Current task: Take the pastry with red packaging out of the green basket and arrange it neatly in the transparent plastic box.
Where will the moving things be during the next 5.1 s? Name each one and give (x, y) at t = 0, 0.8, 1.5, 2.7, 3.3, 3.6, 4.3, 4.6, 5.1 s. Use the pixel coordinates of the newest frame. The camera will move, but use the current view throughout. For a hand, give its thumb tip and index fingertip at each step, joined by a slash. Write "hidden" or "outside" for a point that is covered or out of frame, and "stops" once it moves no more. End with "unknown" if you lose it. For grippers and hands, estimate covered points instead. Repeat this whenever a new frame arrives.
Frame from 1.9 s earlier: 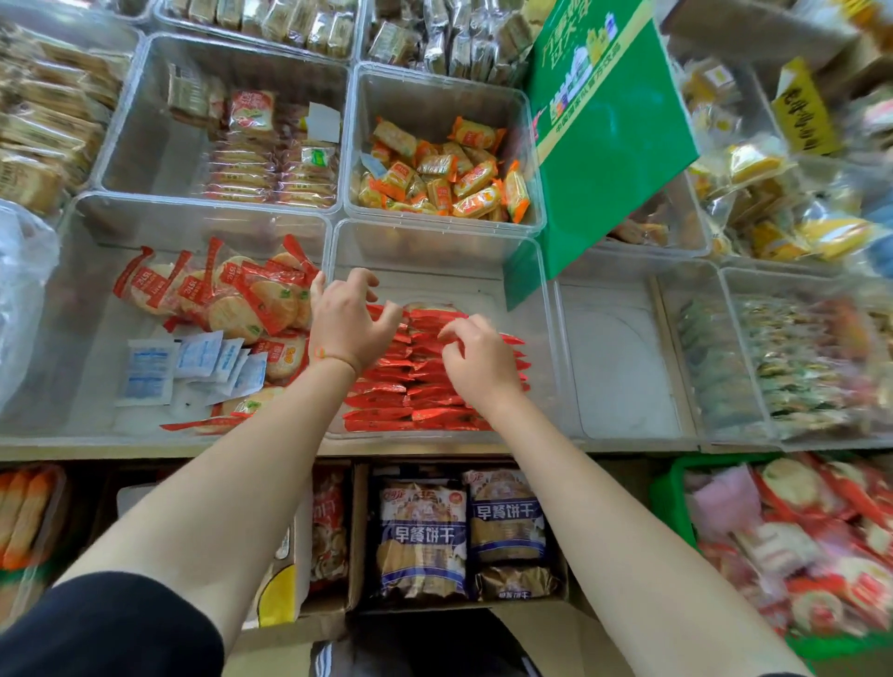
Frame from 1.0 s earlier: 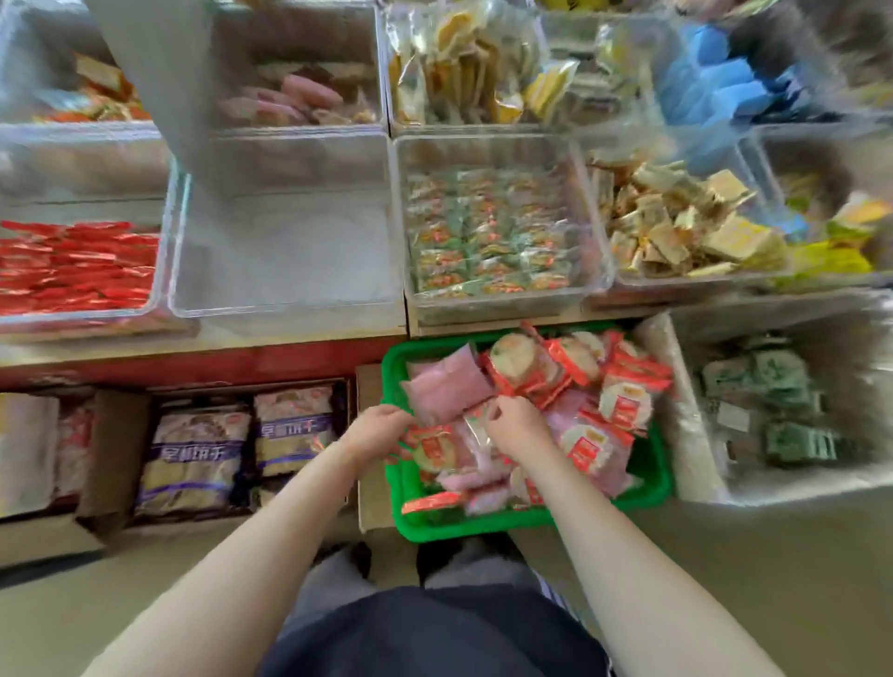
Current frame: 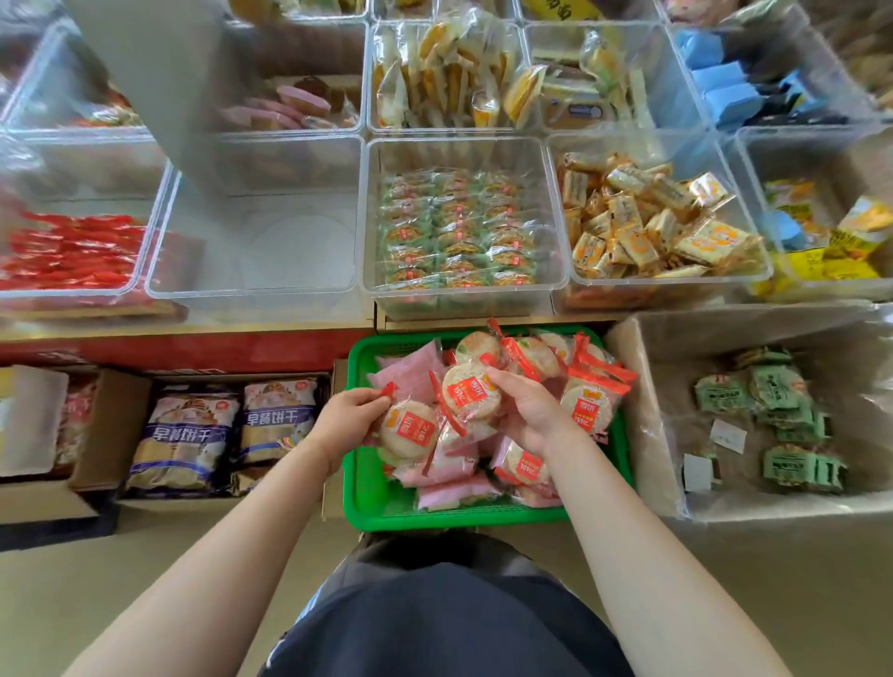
round pastry in red wrapper: (409, 429) (359, 424) outside (45, 210) (37, 190) (37, 190) (37, 190) (37, 190) (30, 187)
round pastry in red wrapper: (470, 392) (381, 388) (4, 321) (118, 223) (17, 157) (84, 161) (143, 214) (149, 220) (149, 220)
left hand: (387, 399)/(396, 402) (349, 364)/(356, 387) outside (7, 214)/(4, 214) (2, 221)/(3, 183) outside/(4, 185) outside/(7, 193) outside/(7, 194) outside/(3, 186)
right hand: (481, 374)/(471, 379) (393, 389)/(383, 382) (21, 322)/(45, 322) (128, 214)/(138, 216) (19, 152)/(35, 153) (97, 157)/(98, 152) (137, 208)/(153, 201) (107, 193)/(158, 208) (61, 187)/(88, 176)

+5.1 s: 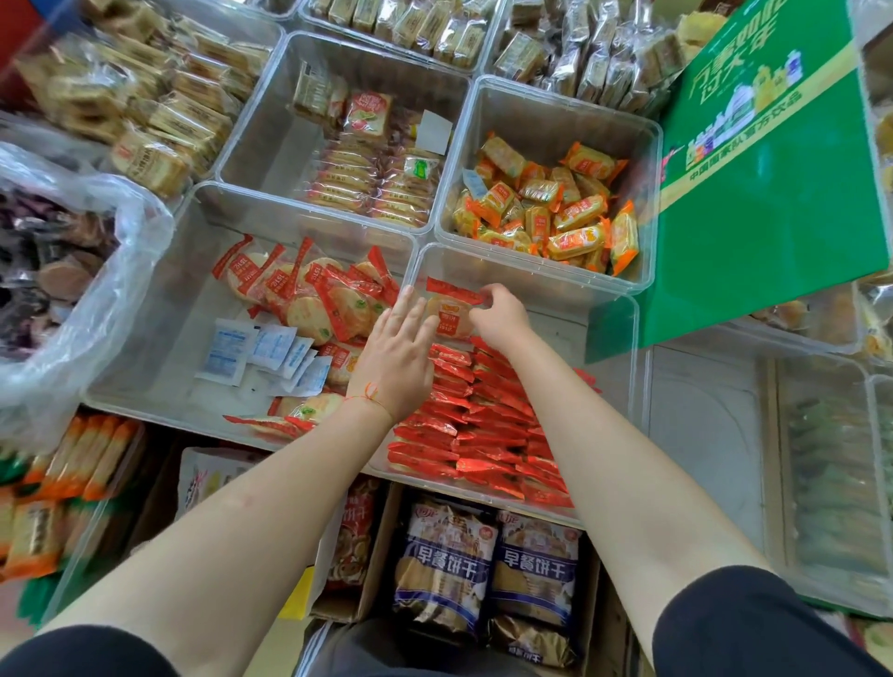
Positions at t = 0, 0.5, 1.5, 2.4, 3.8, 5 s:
round pastry in red wrapper: (452, 310) (445, 350) (473, 413) hidden hidden hidden
left hand: (425, 347)/(432, 307) (426, 349)/(431, 316) (591, 616)/(580, 613) outside outside outside
right hand: (473, 311)/(483, 288) (440, 343)/(440, 334) (633, 635)/(606, 629) outside outside outside

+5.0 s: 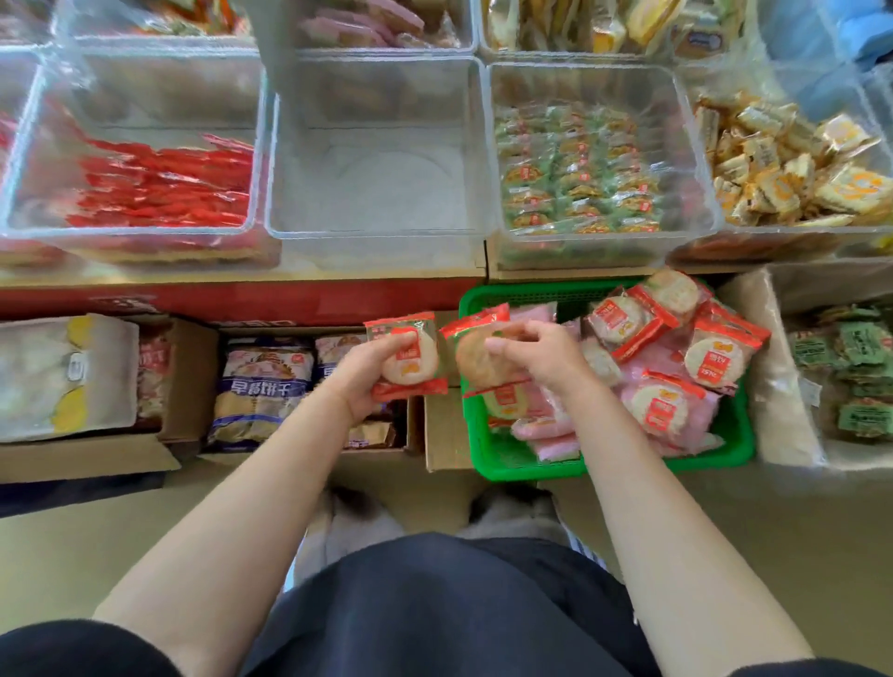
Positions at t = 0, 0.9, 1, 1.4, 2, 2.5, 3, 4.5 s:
round pastry in red wrapper: (407, 356) (56, 264) (40, 231) (24, 99) (69, 79) (78, 81) (99, 87) (129, 132)
round pastry in red wrapper: (484, 355) (120, 209) (135, 200) (137, 156) (159, 103) (139, 135) hidden hidden
left hand: (416, 339)/(423, 346) (28, 249)/(55, 250) (14, 215)/(19, 219) (34, 123)/outside (57, 104)/(47, 107) (56, 101)/(51, 110) (70, 113)/(59, 97) (84, 135)/(57, 79)
right hand: (486, 343)/(491, 336) (70, 208)/(105, 219) (95, 201)/(122, 213) (107, 143)/(134, 160) (137, 91)/(153, 98) (130, 143)/(124, 133) (109, 80)/(126, 76) (123, 98)/(140, 109)

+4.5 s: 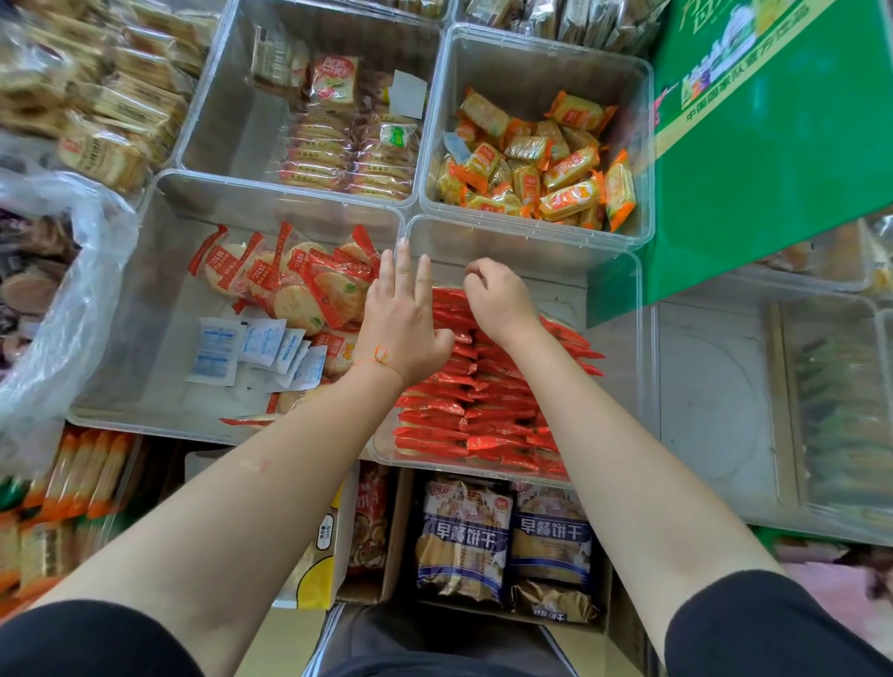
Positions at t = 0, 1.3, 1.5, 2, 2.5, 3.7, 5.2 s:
round pastry in red wrapper: (798, 667) (798, 667) (798, 667) (872, 663) (892, 648) (742, 667) (464, 285)
round pastry in red wrapper: outside outside outside outside outside (784, 659) (582, 368)
left hand: (440, 325)/(420, 254) (802, 653)/(785, 623) (808, 674)/(762, 621) (834, 660)/(784, 620) outside/(873, 630) (758, 634)/(742, 627) (441, 291)/(425, 290)
right hand: (472, 276)/(466, 273) (827, 631)/(809, 626) (833, 662)/(823, 625) (880, 658)/(865, 640) outside (795, 667)/(772, 634) (603, 356)/(599, 359)

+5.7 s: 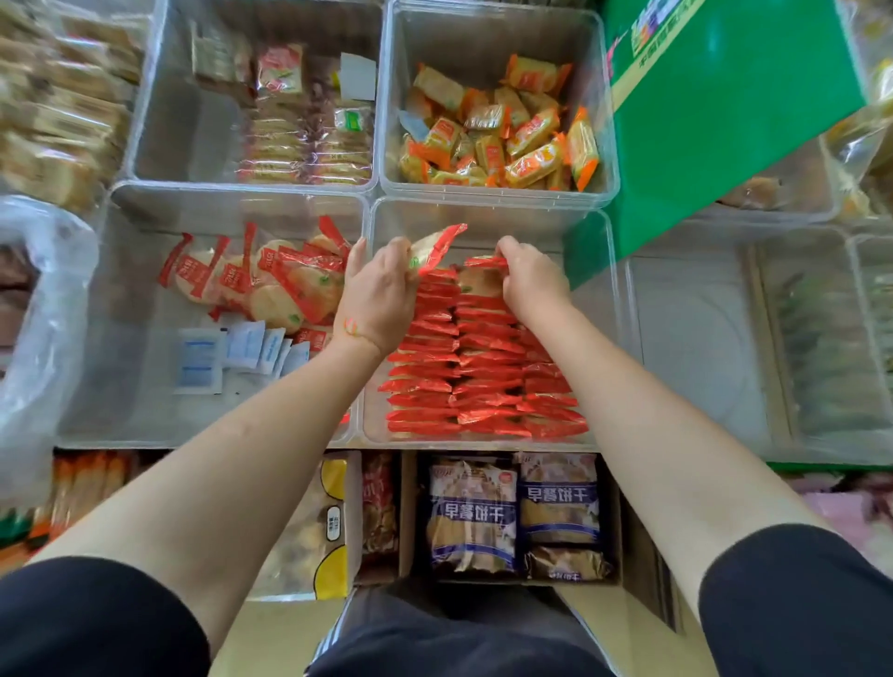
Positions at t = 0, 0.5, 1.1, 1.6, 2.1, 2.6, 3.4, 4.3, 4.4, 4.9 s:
green plastic basket: (837, 516) (837, 516) (837, 516) (837, 516) (837, 516) (837, 516) (837, 516) (837, 516) (837, 516) (838, 555)
round pastry in red wrapper: (433, 250) (434, 254) (436, 255) (505, 233) (474, 267) stops
left hand: (411, 261)/(406, 261) (410, 265)/(406, 259) (410, 265)/(406, 260) (419, 295)/(408, 240) (417, 295)/(406, 244) (417, 295)/(407, 242) (418, 299)/(411, 234) (793, 583)/(755, 550) (801, 589)/(749, 558) (759, 595)/(736, 589)
right hand: (520, 272)/(502, 256) (506, 282)/(486, 278) (468, 251)/(464, 206) (514, 232)/(515, 229) (498, 264)/(482, 254) (457, 265)/(461, 253) (471, 303)/(460, 282) (856, 578)/(832, 543) (888, 591)/(872, 547) outside/(878, 550)

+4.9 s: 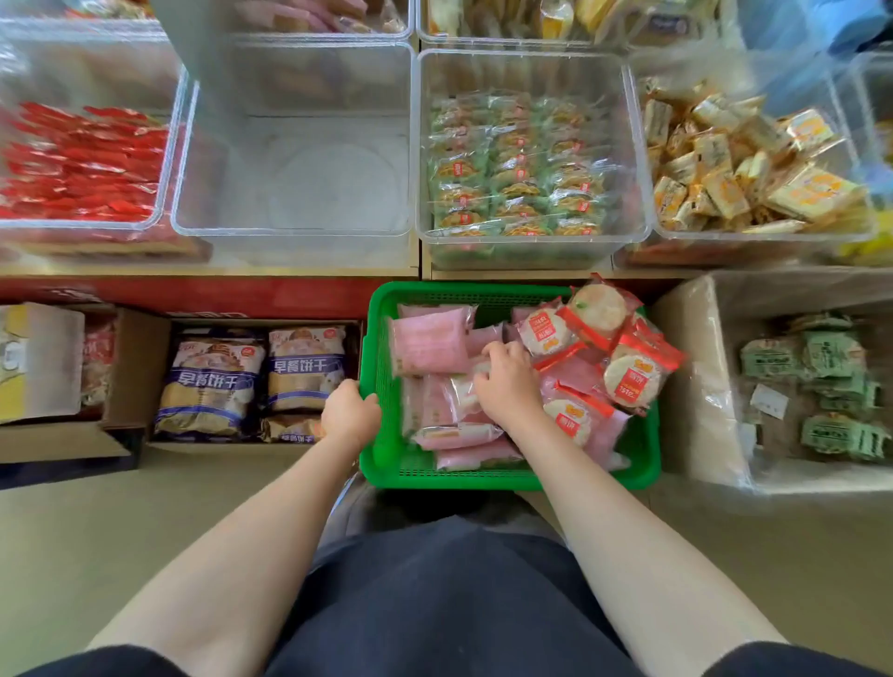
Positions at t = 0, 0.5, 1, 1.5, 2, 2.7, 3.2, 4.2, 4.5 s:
green plastic basket: (509, 387) (454, 389) stops
round pastry in red wrapper: (544, 332) (544, 332) (479, 325) (445, 343) (437, 353) (374, 339) outside outside outside
round pastry in red wrapper: (597, 309) (597, 309) (597, 309) (597, 309) (520, 314) (435, 326) (82, 312) (62, 66) (120, 105)
left hand: (370, 397)/(363, 398) (349, 363)/(328, 337) (414, 364)/(422, 364) (467, 316)/(462, 336) (434, 345)/(435, 348) (377, 319)/(389, 332) (69, 303)/(92, 307) outside outside
right hand: (485, 374)/(487, 354) (481, 369)/(462, 317) (482, 344)/(465, 322) (441, 359)/(425, 338) (509, 338)/(505, 296) (444, 308)/(430, 311) (115, 293)/(146, 291) (113, 81)/(107, 69) (151, 109)/(163, 113)

